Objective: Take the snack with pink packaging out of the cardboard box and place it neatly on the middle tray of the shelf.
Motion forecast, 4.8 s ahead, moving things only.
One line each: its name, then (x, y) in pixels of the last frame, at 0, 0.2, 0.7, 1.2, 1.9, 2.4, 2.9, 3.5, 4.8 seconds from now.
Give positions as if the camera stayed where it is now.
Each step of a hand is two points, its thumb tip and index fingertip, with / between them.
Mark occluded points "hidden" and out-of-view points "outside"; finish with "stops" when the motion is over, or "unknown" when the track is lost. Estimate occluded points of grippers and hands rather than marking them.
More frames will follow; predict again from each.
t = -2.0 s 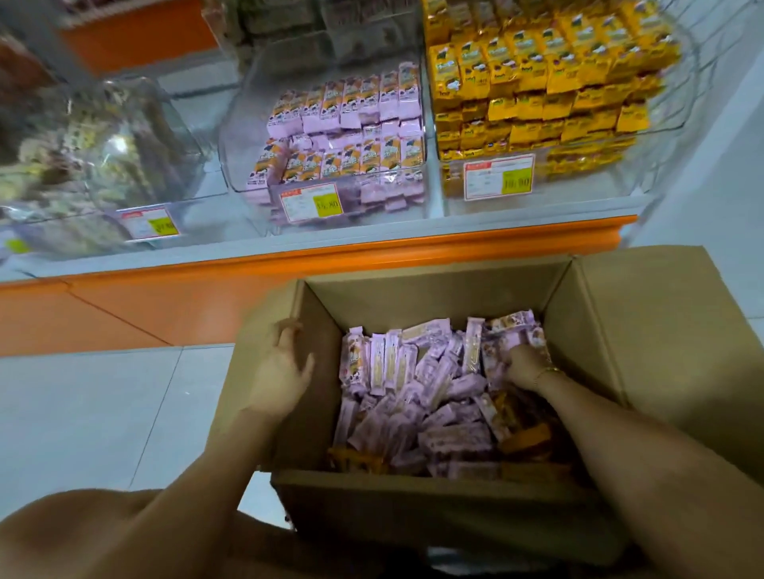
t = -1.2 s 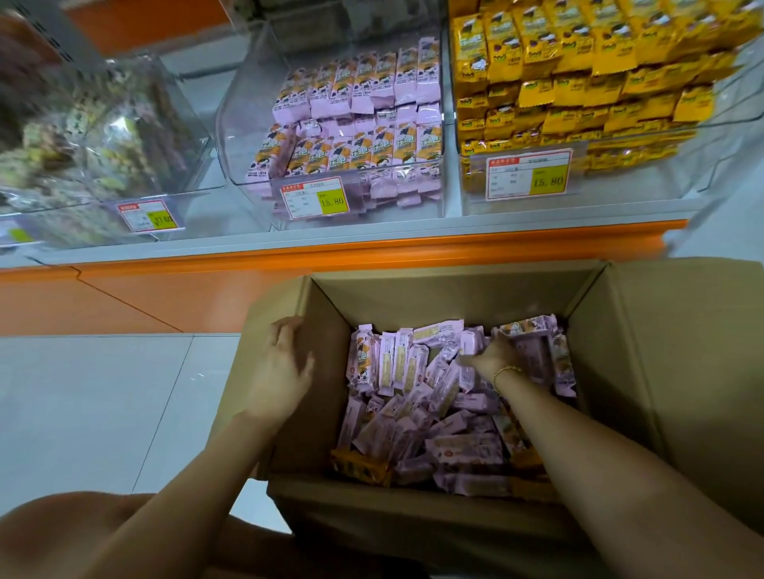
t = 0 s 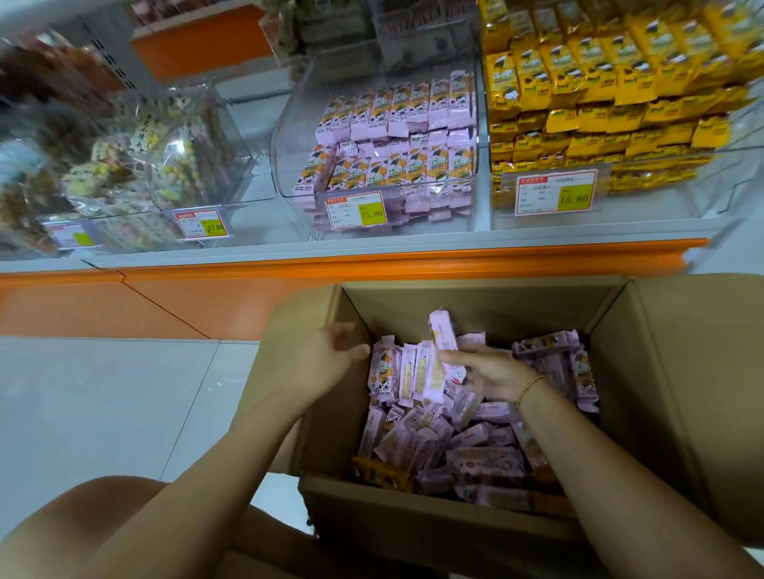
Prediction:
pink snack packet: (445, 343) (397, 326) (366, 251) (349, 244) (366, 241) (370, 242) (393, 255) (348, 123) (329, 165)
pink snack packet: (454, 356) (421, 310) (419, 237) (428, 209) (453, 224) (459, 218) (425, 244) (372, 114) (350, 162)
left hand: (363, 344)/(350, 323) (390, 324)/(402, 320) (384, 251)/(390, 247) (353, 286)/(346, 249) (363, 259)/(365, 225) (360, 253)/(362, 206) (391, 235)/(407, 219) (315, 141)/(314, 136) (334, 322)/(327, 304)
right hand: (437, 359)/(433, 355) (412, 330)/(395, 321) (417, 252)/(402, 240) (433, 241)/(425, 219) (493, 226)/(492, 213) (484, 228)/(484, 218) (410, 223)/(434, 204) (348, 157)/(378, 82) (390, 316)/(400, 315)

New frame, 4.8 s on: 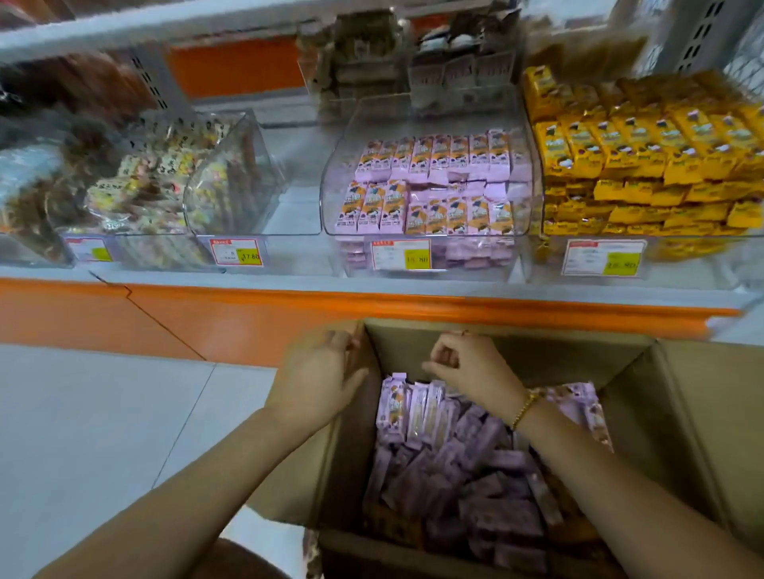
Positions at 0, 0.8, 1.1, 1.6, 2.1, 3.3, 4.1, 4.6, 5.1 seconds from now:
pair of pink snack packets: (425, 412) (419, 422) (420, 429) (426, 385) (414, 338) (420, 212) stops
left hand: (368, 370)/(360, 349) (340, 408)/(351, 360) (340, 411)/(351, 362) (368, 386)/(356, 382) (390, 329)/(415, 332) (403, 262)/(402, 219) (357, 435)/(344, 379) (370, 448)/(342, 373) (376, 445)/(344, 371)
right hand: (423, 366)/(434, 366) (424, 417)/(413, 388) (410, 424)/(412, 402) (436, 394)/(426, 374) (445, 374)/(425, 346) (420, 204)/(432, 220) (472, 439)/(467, 433) (456, 497)/(438, 451) (464, 487)/(457, 454)

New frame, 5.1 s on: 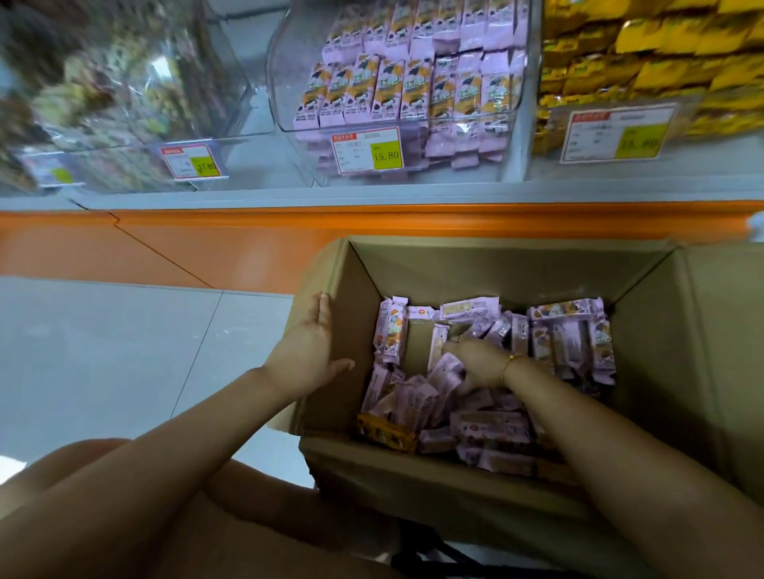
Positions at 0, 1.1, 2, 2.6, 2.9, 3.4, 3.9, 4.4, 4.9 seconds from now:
pair of pink snack packets: (443, 380) (431, 191) (467, 42) (452, 56) (458, 78) stops
pink snack packet: hidden hidden hidden hidden hidden (465, 361) (465, 361) (467, 346) (409, 252)
pink snack packet: hidden hidden hidden hidden hidden (484, 363) (484, 363) (478, 360) (430, 276)
left hand: (358, 356)/(324, 285) (416, 218)/(417, 194) (404, 61)/(420, 51) (410, 96)/(420, 72) (394, 106)/(402, 91) (381, 315)/(377, 306) (345, 350)/(337, 300) (343, 362)/(335, 315) (406, 287)/(414, 296)
right hand: (454, 395)/(451, 365) (495, 203)/(482, 172) (460, 86)/(498, 4) (418, 84)/(447, 62) (437, 79)/(439, 74) (500, 313)/(498, 313) (472, 382)/(460, 325) (483, 369)/(482, 344) (433, 302)/(434, 253)

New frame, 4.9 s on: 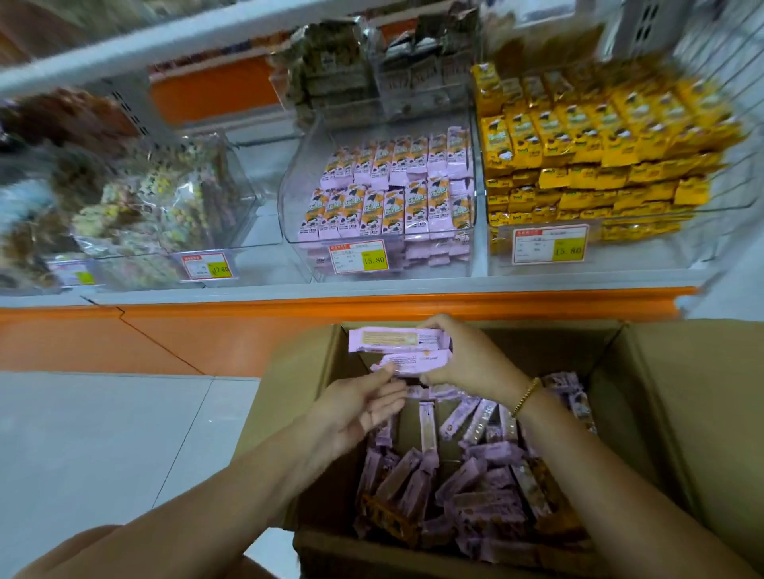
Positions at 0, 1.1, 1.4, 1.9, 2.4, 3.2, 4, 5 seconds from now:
pink snack packet: (396, 340) (373, 196) (346, 196) (336, 189) (336, 189) (339, 197) (330, 154) (330, 154)
pink snack packet: (414, 362) (484, 200) (462, 181) (456, 180) (456, 194) (460, 200) stops
left hand: (395, 369)/(402, 377) (385, 180)/(380, 189) (355, 178)/(345, 194) (463, 206)/(448, 190) (442, 223)/(454, 171) (286, 197)/(292, 178) (285, 229)/(280, 197) (310, 421)/(315, 388)
right hand: (420, 383)/(418, 338) (476, 254)/(493, 212) (468, 242)/(482, 196) (454, 209)/(457, 162) (450, 219)/(452, 203) (327, 223)/(323, 179) (321, 172)/(325, 172) (372, 427)/(383, 428)

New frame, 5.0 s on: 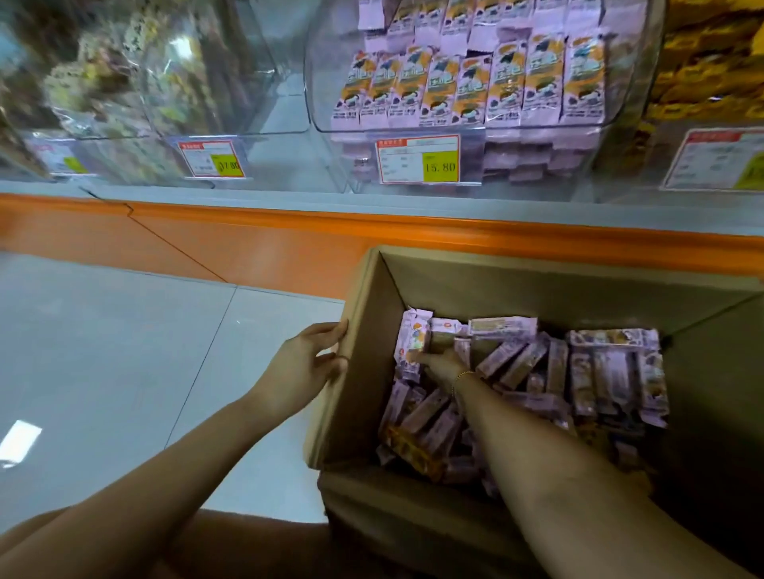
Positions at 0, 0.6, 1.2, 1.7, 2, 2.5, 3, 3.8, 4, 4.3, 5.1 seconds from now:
pink snack packet: (405, 340) (414, 318) (445, 212) (477, 156) (469, 131) (439, 148) (399, 88) outside stops
pink snack packet: (417, 343) (434, 312) (514, 213) (540, 141) outside (484, 107) (438, 44) outside outside stops
left hand: (337, 358)/(343, 321) (390, 333)/(374, 308) (483, 277)/(438, 258) (496, 200)/(511, 160) (441, 169)/(432, 145) (424, 125)/(435, 122) outside/(392, 40) (315, 86)/(304, 45) (324, 98)/(306, 48) (368, 308)/(363, 282) (342, 431)/(343, 325)
right hand: (400, 360)/(411, 362) (423, 331)/(420, 321) (515, 243)/(509, 208) (539, 171)/(566, 135) (665, 42)/outside (535, 112)/(514, 69) (415, 143)/(461, 4) outside/(439, 14) outside (424, 272)/(400, 256) (451, 417)/(425, 383)

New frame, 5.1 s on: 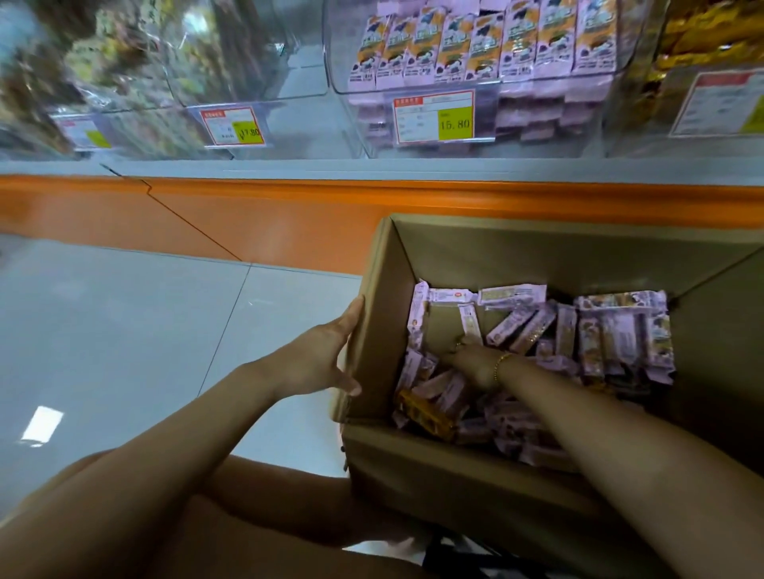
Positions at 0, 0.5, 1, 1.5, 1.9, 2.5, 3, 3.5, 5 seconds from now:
pink snack packet: hidden (446, 354) (460, 236) (520, 146) (541, 115) (510, 54) (495, 134) (459, 14) outside
pink snack packet: hidden (440, 331) (478, 225) (568, 148) (604, 118) (621, 82) (552, 97) outside outside
left hand: (362, 386)/(361, 288) (361, 381)/(360, 291) (454, 273)/(451, 226) (502, 171)/(530, 164) (521, 128)/(559, 124) (504, 91)/(528, 89) (478, 95)/(495, 94) outside (426, 375)/(401, 309)
right hand: (463, 380)/(437, 350) (456, 366)/(453, 335) (474, 272)/(468, 246) (584, 181)/(557, 143) (618, 150)/(616, 121) (638, 133)/(638, 96) (596, 145)/(579, 106) (473, 75)/outside (513, 401)/(506, 375)

